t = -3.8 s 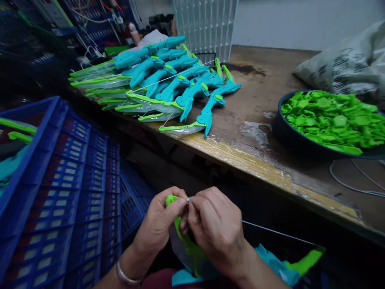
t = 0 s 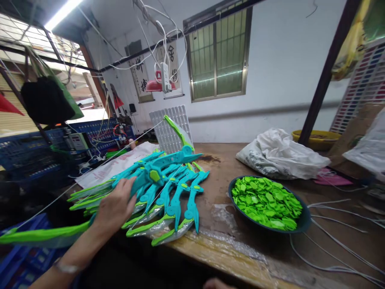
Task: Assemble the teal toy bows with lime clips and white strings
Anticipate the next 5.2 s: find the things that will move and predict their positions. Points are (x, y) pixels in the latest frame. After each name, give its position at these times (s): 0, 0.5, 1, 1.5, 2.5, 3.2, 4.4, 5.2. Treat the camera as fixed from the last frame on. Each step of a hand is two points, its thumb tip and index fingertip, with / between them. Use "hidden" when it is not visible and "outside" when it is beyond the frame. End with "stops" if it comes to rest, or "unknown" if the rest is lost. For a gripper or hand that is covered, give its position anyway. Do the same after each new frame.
teal toy bow with lime limbs: (150, 175) outside outside outside outside outside outside outside
white string: (84, 174) (144, 287) outside (131, 283) (133, 261) outside outside outside

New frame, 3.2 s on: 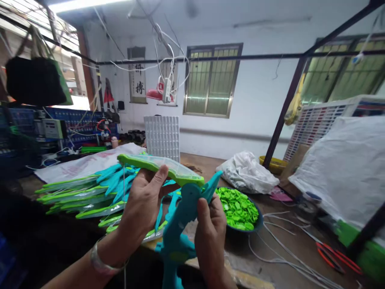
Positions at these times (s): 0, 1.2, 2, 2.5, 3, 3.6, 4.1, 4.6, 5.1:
teal toy bow with lime limbs: (176, 250) outside outside (180, 279) (189, 256) outside outside (163, 269) (163, 278)
white string: (125, 273) (125, 288) outside outside (138, 288) outside outside outside outside
left hand: (172, 164)/(167, 167) (200, 190)/(196, 192) (198, 192)/(202, 192) (194, 169)/(195, 170) (175, 169)/(188, 182) (188, 194)/(187, 192) (187, 192)/(185, 188) (163, 209)/(161, 208) (162, 181)/(162, 186)
right hand: (200, 197)/(196, 194) (202, 241)/(195, 219) (200, 237)/(195, 218) (200, 208)/(206, 217) (200, 186)/(202, 198) (184, 227)/(179, 219) (180, 233)/(177, 224) (179, 213)/(178, 216) (184, 209)/(187, 207)

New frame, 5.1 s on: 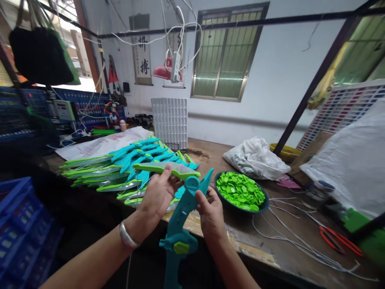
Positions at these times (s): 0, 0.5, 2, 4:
teal toy bow with lime limbs: (179, 243) (203, 254) outside (202, 186)
white string: (129, 265) (148, 259) (195, 282) (183, 177)
left hand: (175, 161)/(175, 166) (195, 162)/(192, 160) (232, 112)/(262, 116) (160, 268)/(160, 224)
right hand: (197, 188)/(198, 186) (220, 194)/(215, 189) (263, 262)/(220, 209) (225, 151)/(218, 157)

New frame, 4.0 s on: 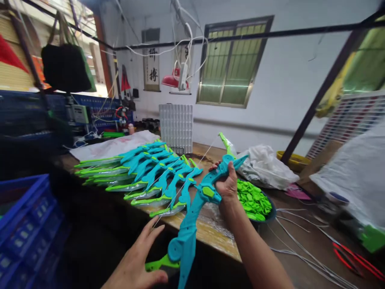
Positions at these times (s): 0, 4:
left hand: (163, 272)/(164, 227) (184, 226)/(176, 220)

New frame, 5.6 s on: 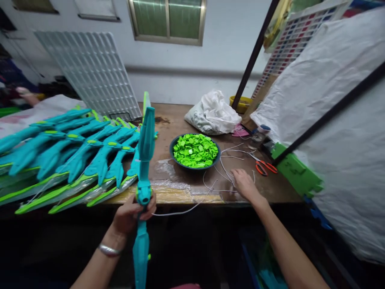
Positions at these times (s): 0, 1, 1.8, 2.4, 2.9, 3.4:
teal toy bow with lime limbs: (144, 194) (173, 229) (166, 246) (169, 243) (169, 243) (167, 249)
white string: (196, 206) (248, 204) (221, 168) (209, 173) (208, 173) (208, 180)
left hand: (145, 204)/(150, 203) (175, 239)/(172, 238) (168, 252)/(161, 253) stops
right hand: (227, 175)/(223, 174) (260, 199)/(257, 198) (221, 172)/(218, 175) (218, 171)/(215, 173) (217, 171)/(215, 174) (222, 179)/(220, 181)

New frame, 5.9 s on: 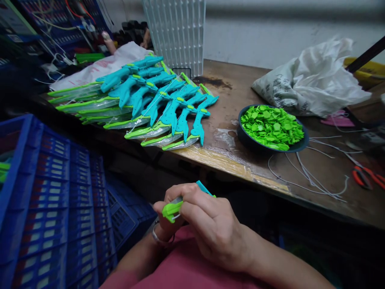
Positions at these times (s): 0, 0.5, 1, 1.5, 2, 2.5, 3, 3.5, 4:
teal toy bow with lime limbs: (202, 191) (189, 197) (190, 213) (243, 249) (236, 244) (218, 226) (179, 215) (203, 206) (211, 207)
white string: (176, 217) (169, 210) (187, 189) (207, 195) (262, 217) (235, 199) (212, 186) (231, 185) (236, 187)
right hand: (183, 218)/(173, 220) (180, 214)/(166, 205) (194, 197)/(185, 186) (216, 166)/(211, 174) (188, 187)/(186, 192) (159, 198)/(170, 196) (155, 191)/(151, 199) (173, 183)/(178, 185) (186, 182)/(186, 187)

